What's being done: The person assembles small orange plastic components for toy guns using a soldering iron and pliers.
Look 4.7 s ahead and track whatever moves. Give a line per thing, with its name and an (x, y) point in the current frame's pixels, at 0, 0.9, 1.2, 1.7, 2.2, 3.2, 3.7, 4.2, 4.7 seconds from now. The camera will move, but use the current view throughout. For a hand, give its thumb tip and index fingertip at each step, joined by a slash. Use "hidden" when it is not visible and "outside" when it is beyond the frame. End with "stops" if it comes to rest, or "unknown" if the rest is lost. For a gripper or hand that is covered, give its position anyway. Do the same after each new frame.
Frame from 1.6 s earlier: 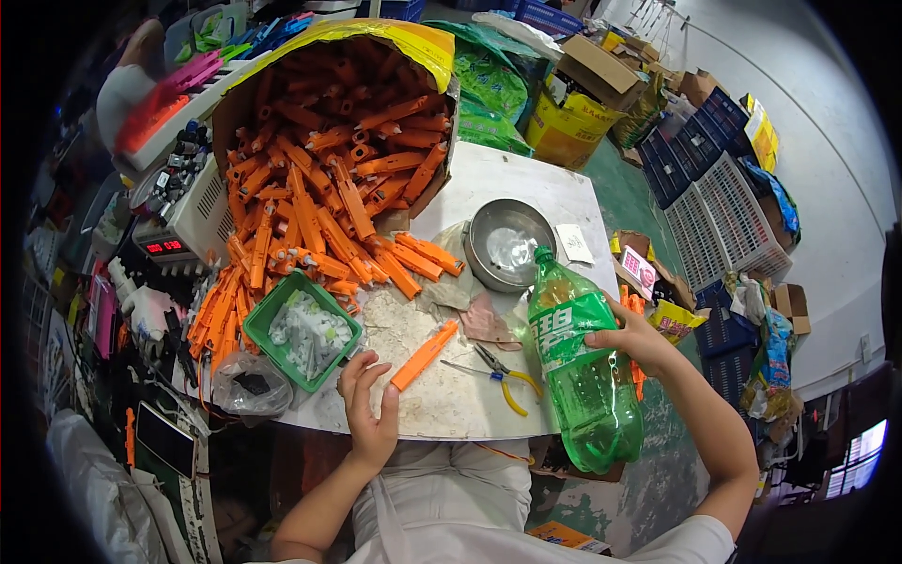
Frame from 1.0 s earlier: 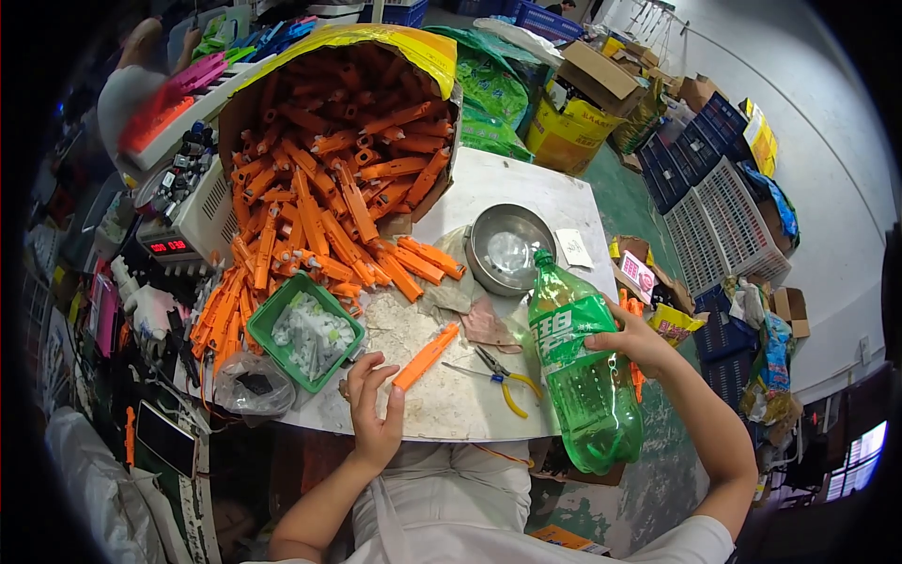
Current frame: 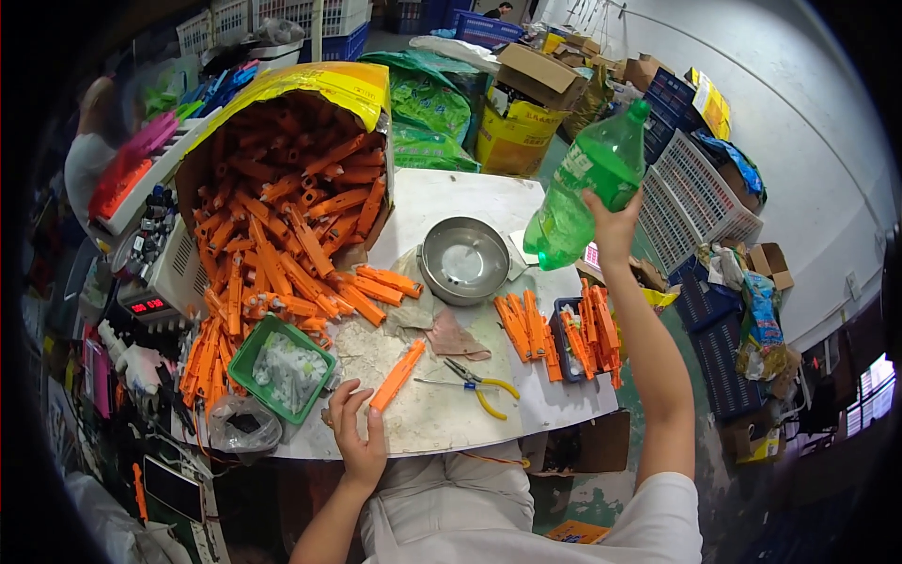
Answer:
green plastic soda bottle: (588, 188) (586, 223) stops
orange plastic toy gun component: (397, 375) (397, 375) (400, 360) (374, 384) (395, 406) (405, 415) (418, 419) (437, 417) (429, 419)
yellow power connector with wire: (526, 462) (526, 462) (526, 462) (526, 462) (526, 462) (524, 461) (523, 460) (523, 464) (467, 457)
left hand: (373, 413)/(366, 395) (395, 403)/(383, 374) (385, 389)/(381, 360) (371, 405)/(368, 378) (385, 429)/(403, 406) (395, 438)/(413, 414) (416, 445)/(417, 416) (444, 441)/(432, 413) (441, 439)/(423, 414)
right hand: (582, 194)/(627, 175) (585, 421)/(581, 411) (552, 456)/(537, 463) (523, 441)/(514, 444) (554, 440)/(545, 448) (471, 404)/(476, 394) (536, 447)/(531, 450) (495, 466)/(513, 448) (436, 457)/(456, 443)

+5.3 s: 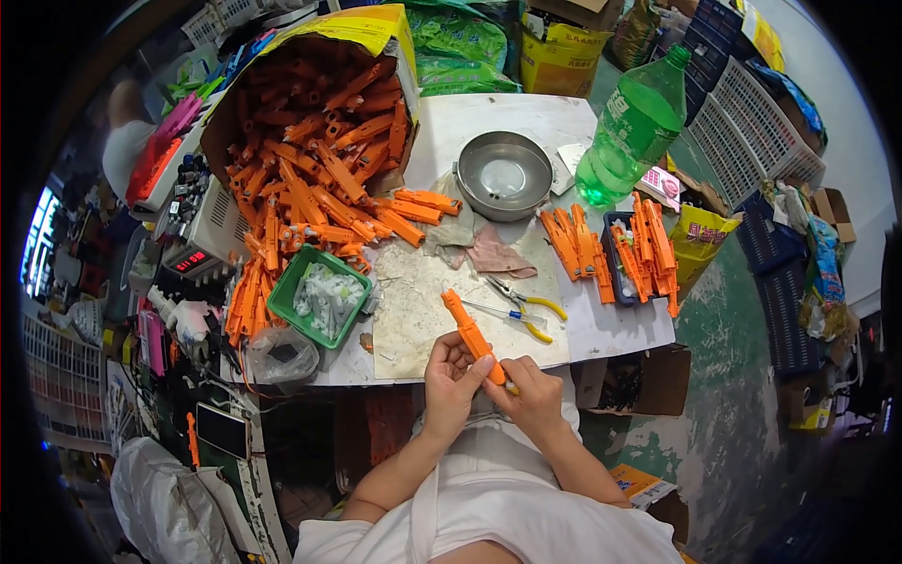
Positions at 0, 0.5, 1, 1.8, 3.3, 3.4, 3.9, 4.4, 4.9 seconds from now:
orange plastic toy gun component: (474, 337) (467, 334) (457, 348) (457, 357) (467, 346) (467, 341) (459, 317) (448, 323) (450, 328)
small blue-handled screwdriver: (498, 312) (498, 312) (503, 324) (513, 335) (503, 382) (514, 367) (512, 290) (501, 320) (503, 330)
yellow power connector with wire: (510, 385) (582, 403) hidden hidden hidden hidden hidden hidden hidden
left hand: (486, 359)/(468, 334) (472, 357)/(463, 330) (463, 373)/(455, 335) (457, 384)/(460, 343) (463, 370)/(464, 333) (463, 362)/(467, 330) (455, 331)/(445, 291) (444, 338)/(446, 304) (440, 342)/(447, 310)
right hand: (481, 382)/(500, 369) (595, 373)/(597, 368) (514, 338)/(516, 327) (534, 359)/(527, 345) (528, 394)/(521, 381) (532, 379)/(524, 363) (497, 304)/(492, 305) (523, 340)/(512, 321) (525, 351)/(510, 331)

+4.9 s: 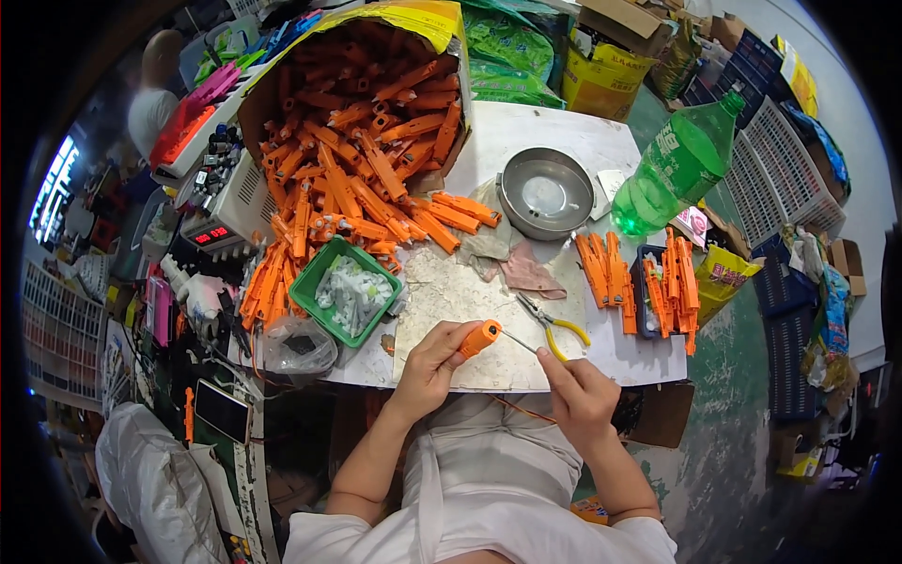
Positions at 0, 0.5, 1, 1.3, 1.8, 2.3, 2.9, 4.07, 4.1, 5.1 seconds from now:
orange plastic toy gun component: (476, 341) (473, 342) (473, 341) (479, 343) (479, 346) (477, 353) (481, 363) (472, 346) (469, 343) (453, 332)
small blue-handled screwdriver: (530, 350) (530, 355) (527, 359) (531, 359) (533, 360) (515, 372) (519, 375) (506, 385) (505, 383) (541, 317)
left hand: (464, 354)/(476, 323) (463, 357)/(474, 327) (462, 356)/(475, 325) (461, 358)/(481, 326) (464, 360)/(481, 329) (480, 361)/(480, 326) (489, 373)/(487, 334) (478, 355)/(474, 325) (476, 354)/(472, 323) (453, 337)/(452, 310)
right hand: (547, 373)/(537, 352) (542, 375)/(539, 356) (543, 379)/(537, 362) (544, 382)/(538, 361) (542, 378)/(539, 361) (528, 387)/(522, 371) (529, 395)/(520, 381) (526, 405)/(516, 389) (526, 406)/(516, 390) (549, 355)/(543, 334)

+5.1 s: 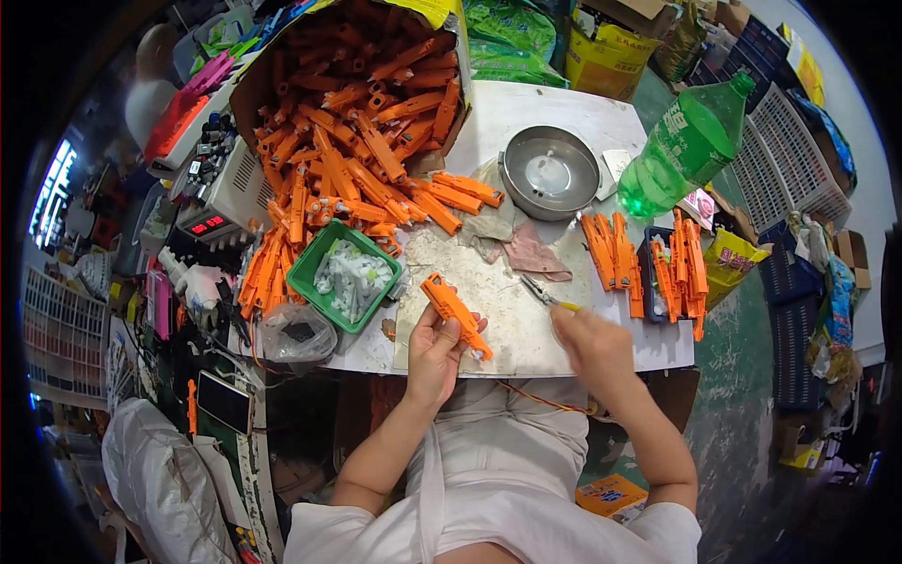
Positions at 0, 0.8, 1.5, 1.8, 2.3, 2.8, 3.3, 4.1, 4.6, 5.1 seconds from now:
orange plastic toy gun component: (455, 316) (488, 338) (485, 339) (486, 340) (489, 338) (489, 338) (489, 338) (482, 344) stops
orange plastic cover half: hidden (484, 334) (481, 337) (482, 338) (486, 281) stops
small blue-handled screwdriver: (547, 300) (567, 288) stops
left hand: (456, 321)/(455, 293) (420, 348)/(403, 318) (404, 359)/(408, 349) (410, 355)/(410, 345) (411, 354)/(410, 347) (413, 330)/(413, 321) (426, 282)/(428, 269) (458, 355)/(459, 337) (463, 353)/(467, 335) (464, 343)/(462, 331)
right hand: (554, 340)/(548, 318) (499, 347)/(492, 323) (495, 350)/(491, 327) (495, 353)/(490, 328) (502, 310)/(505, 276) unknown

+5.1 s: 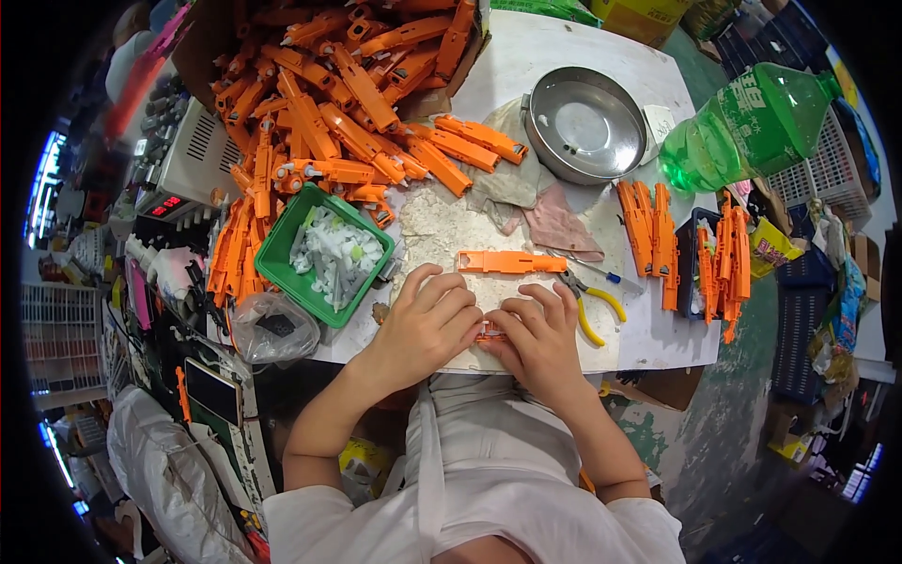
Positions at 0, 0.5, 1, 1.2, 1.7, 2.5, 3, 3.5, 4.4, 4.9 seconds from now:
left hand: (473, 331)/(471, 317) (478, 353)/(478, 342) (523, 392)/(529, 386) (560, 377)/(568, 372) (692, 215)/(687, 204) (297, 270)/(290, 262) (314, 276)/(306, 274) (320, 277)/(309, 272) (509, 376)/(528, 376) (513, 394)/(532, 390)
right hand: (483, 348)/(492, 318) (490, 365)/(500, 340) (541, 375)/(545, 372) (619, 320)/(622, 320) (603, 317)/(612, 319) (626, 319)/(630, 319) (626, 319)/(631, 319) (624, 318)/(627, 319) (543, 386)/(552, 381) (538, 378)/(535, 373)

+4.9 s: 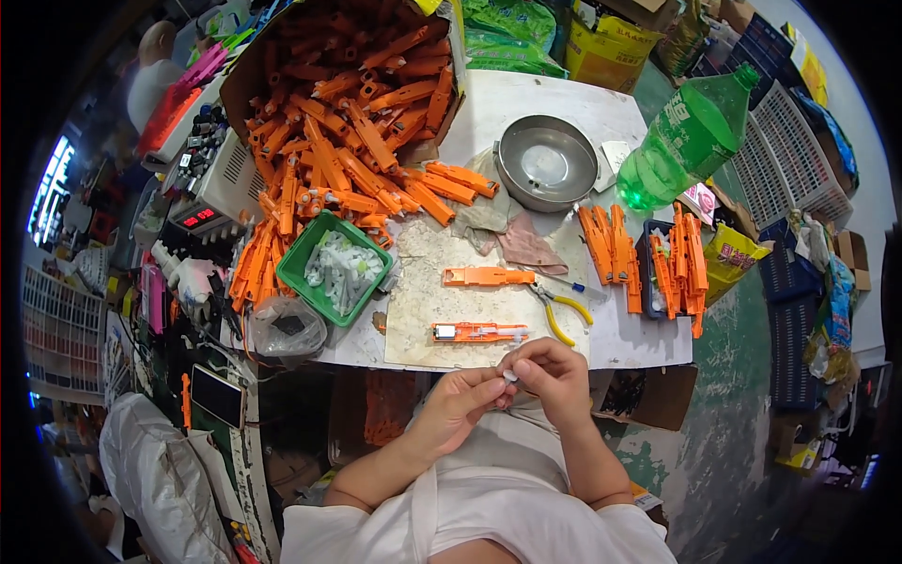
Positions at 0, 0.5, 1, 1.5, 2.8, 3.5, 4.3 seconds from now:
orange plastic cover half: (489, 276) (489, 276) (489, 276) (489, 276) (463, 330) stops
small white plastic part: (509, 376) (506, 369) (484, 363) hidden hidden hidden hidden
left hand: (491, 382)/(508, 381) (490, 378)/(504, 381) (475, 373)/(481, 373) (462, 362)/(459, 339) (449, 352)/(430, 309) (445, 345)/(446, 329) (445, 353)/(450, 334)
right hand: (512, 367)/(510, 365) (513, 369)/(516, 361) (491, 356)/(494, 348) (475, 332)/(474, 323) (491, 349)/(484, 324) (493, 347)/(487, 321) (511, 341)/(525, 335)

